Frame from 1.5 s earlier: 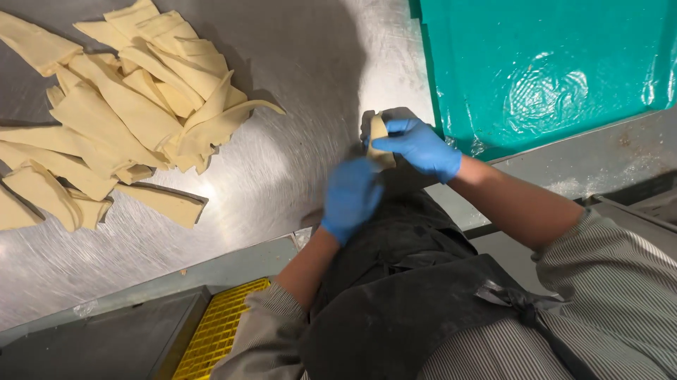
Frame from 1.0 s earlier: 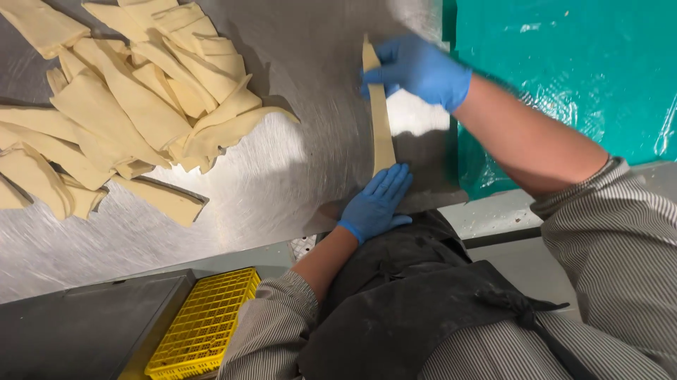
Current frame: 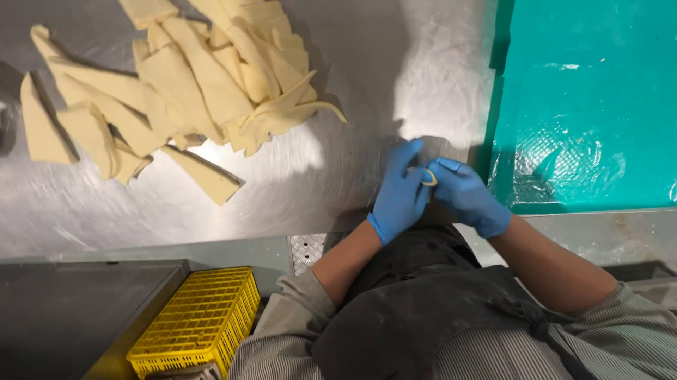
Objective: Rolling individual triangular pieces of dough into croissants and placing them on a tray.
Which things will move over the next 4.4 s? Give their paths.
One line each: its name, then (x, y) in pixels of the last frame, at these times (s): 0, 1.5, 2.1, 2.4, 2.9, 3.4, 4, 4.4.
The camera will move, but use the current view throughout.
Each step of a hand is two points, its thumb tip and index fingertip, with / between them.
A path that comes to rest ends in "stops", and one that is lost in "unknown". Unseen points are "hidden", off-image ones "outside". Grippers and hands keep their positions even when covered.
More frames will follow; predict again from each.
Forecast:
dough triangle / scrap: (428, 177) (134, 170) stops
croissant dough triangle: (208, 176) (332, 202) (340, 189) (321, 182) (405, 137) (396, 154) (403, 142) (401, 140)
croissant dough triangle: hidden hidden (400, 156) (395, 34) hidden hidden hidden hidden
left hand: (427, 182)/(425, 173) (338, 242)/(319, 201) (326, 210)/(332, 198) (316, 196)/(321, 194) (377, 198)/(377, 179) (413, 217)/(418, 181) stops
right hand: (434, 162)/(424, 163) (347, 257)/(342, 221) (427, 155)/(422, 153) (471, 37)/(461, 49) (424, 128)/(410, 126) (394, 152)/(392, 143) (404, 123)/(397, 107) (406, 143)/(415, 130)

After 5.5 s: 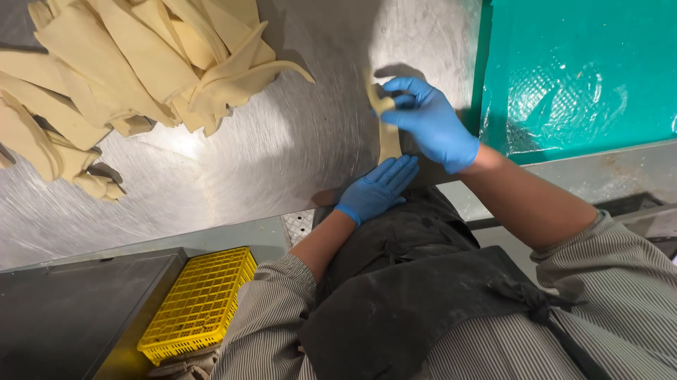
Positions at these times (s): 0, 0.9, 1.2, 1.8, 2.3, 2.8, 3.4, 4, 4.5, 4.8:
croissant dough triangle: (387, 127) (387, 110) (384, 110) (381, 115) (374, 103) (374, 116) (369, 182) (414, 265) (451, 276) (501, 273)
left hand: (404, 200)/(414, 167) (406, 196)/(418, 168) (404, 194)/(426, 178) (384, 169)/(379, 165) (386, 180)/(383, 146) (365, 168)/(350, 134) (348, 191)/(336, 162) (368, 279)/(374, 257) (409, 288)/(412, 266) (460, 285)/(463, 264)
right hand: (385, 119)/(381, 83) (369, 40)/(374, 27) (358, 20)/(371, 10) (401, 175)/(398, 156) (391, 176)/(390, 145) (380, 187)/(379, 152) (377, 186)/(366, 166) (442, 261)/(424, 228) (478, 276)/(461, 237) (517, 278)/(496, 237)

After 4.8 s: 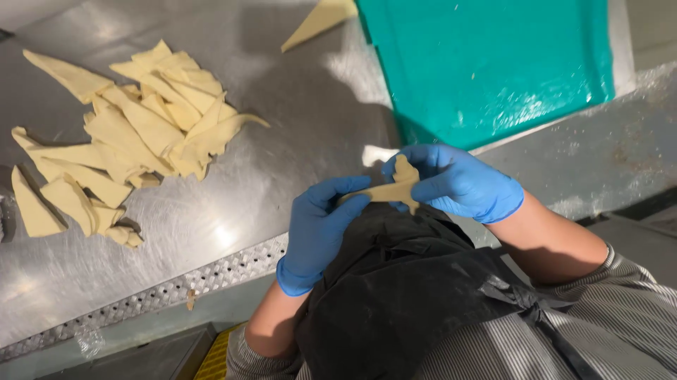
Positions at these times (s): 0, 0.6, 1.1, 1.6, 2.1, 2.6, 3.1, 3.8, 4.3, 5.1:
croissant dough triangle: (399, 188) (438, 176) (435, 165) (422, 144) outside outside hidden hidden hidden hidden
croissant dough triangle: (323, 21) (323, 21) (323, 21) (323, 21) (323, 21) (323, 21) (320, 23) (348, 116) (348, 155) (334, 122)
croissant dough triangle: hidden hidden hidden hidden hidden hidden hidden hidden (371, 174) (207, 181)
left hand: (361, 200)/(362, 185) (404, 190)/(403, 174) (408, 181)/(406, 170) (397, 153)/(397, 140) (322, 96)/(296, 81) (329, 97)/(301, 76) (321, 96)/(302, 80) (339, 139)/(328, 121) (337, 177)/(334, 162) (286, 151)/(324, 147)
right hand: (419, 193)/(392, 162) (461, 184)/(428, 158) (457, 171)/(422, 147) (443, 143)/(417, 126) outside outside outside (345, 104)/(345, 91) (362, 157)/(353, 152) (329, 145)/(320, 132)

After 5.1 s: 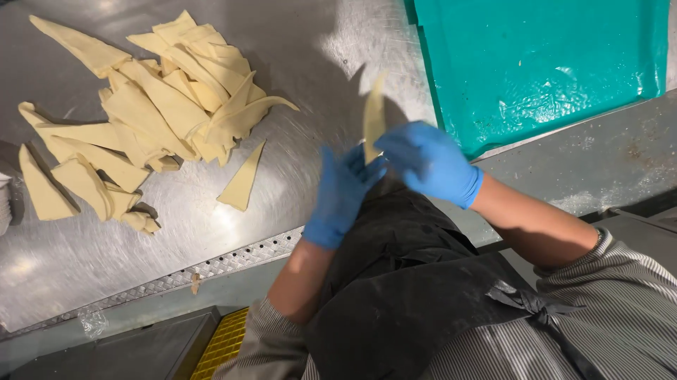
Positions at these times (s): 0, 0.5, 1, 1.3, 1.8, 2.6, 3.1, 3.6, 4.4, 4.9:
croissant dough triangle: (373, 119) (375, 108) (370, 118) (368, 102) (369, 92) (379, 104) (372, 105) (368, 97) stops
left hand: (330, 152)/(368, 149) (349, 149)/(354, 144) (398, 177)/(394, 136) (404, 175)/(394, 128) (407, 171)/(396, 128) (381, 153)/(379, 135) (366, 153)/(374, 138) (385, 165)/(376, 134) (338, 167)/(317, 140) (340, 168)/(319, 142)
right hand: (388, 154)/(381, 140) (373, 102)/(365, 104) (362, 114)/(360, 108) (353, 76)/(351, 71) (345, 26)/(351, 24) (393, 150)/(392, 132) (406, 144)/(394, 132) (389, 163)/(382, 131) (373, 156)/(365, 126) (374, 128)/(363, 111)

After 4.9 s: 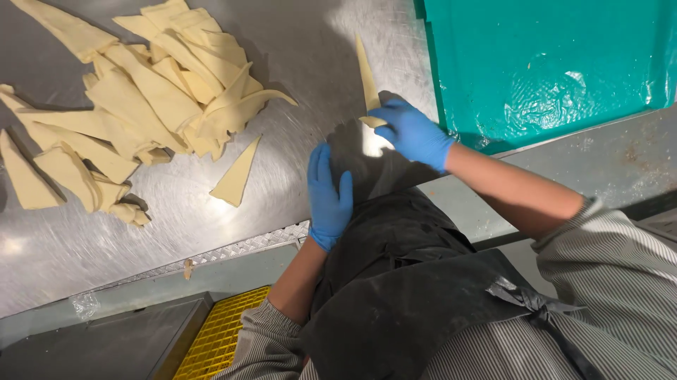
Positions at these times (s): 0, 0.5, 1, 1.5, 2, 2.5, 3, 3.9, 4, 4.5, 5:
croissant dough triangle: (370, 97) (396, 189) (428, 208) (467, 207) (516, 201) (559, 201) (558, 206) (544, 192) (538, 193) (515, 95) outside
left hand: (346, 173)/(325, 146) (368, 202)/(372, 191) (393, 221)/(397, 200) (429, 218)/(431, 197) (482, 210)/(483, 191) (506, 215)/(507, 194) (509, 215)/(508, 199) (519, 201)/(526, 185) (517, 199)/(515, 179) (463, 132)/(457, 89) (373, 133)/(360, 110)
right hand: (381, 133)/(370, 114) (422, 178)/(403, 159) (453, 216)/(429, 186) (494, 212)/(472, 175) (534, 214)/(502, 180) (594, 212)/(541, 178) (583, 217)/(536, 184) (564, 193)/(524, 169) (553, 193)/(515, 173) (543, 90)/(509, 64) outside

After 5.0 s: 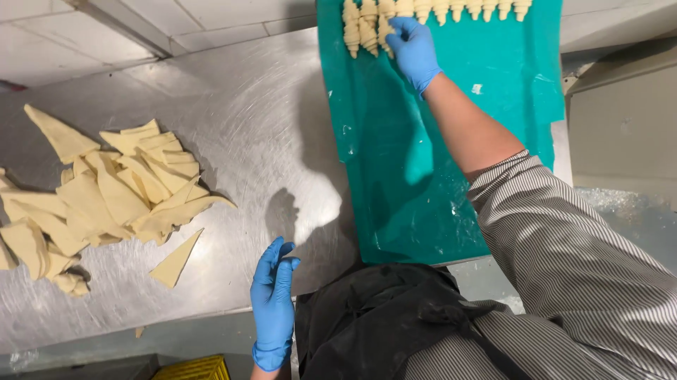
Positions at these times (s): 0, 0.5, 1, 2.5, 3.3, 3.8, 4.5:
croissant dough triangle: (386, 32) (388, 17) (388, 20) (375, 11) hidden hidden hidden
croissant dough triangle: (176, 262) (176, 262) (176, 262) (176, 262) (191, 263) (203, 273) (282, 238)
left hand: (286, 262)/(280, 239) (283, 258)/(279, 237) (283, 258)/(280, 237) (269, 270)/(266, 250) (173, 285)/(158, 285) (211, 291)/(199, 280) (274, 285)/(272, 264)
right hand: (388, 36)/(389, 24) (375, 48)/(378, 19) (381, 32)/(392, 17) (375, 21)/(384, 5) (381, 206)/(382, 197) (264, 307)/(263, 292) (275, 235)/(274, 225)

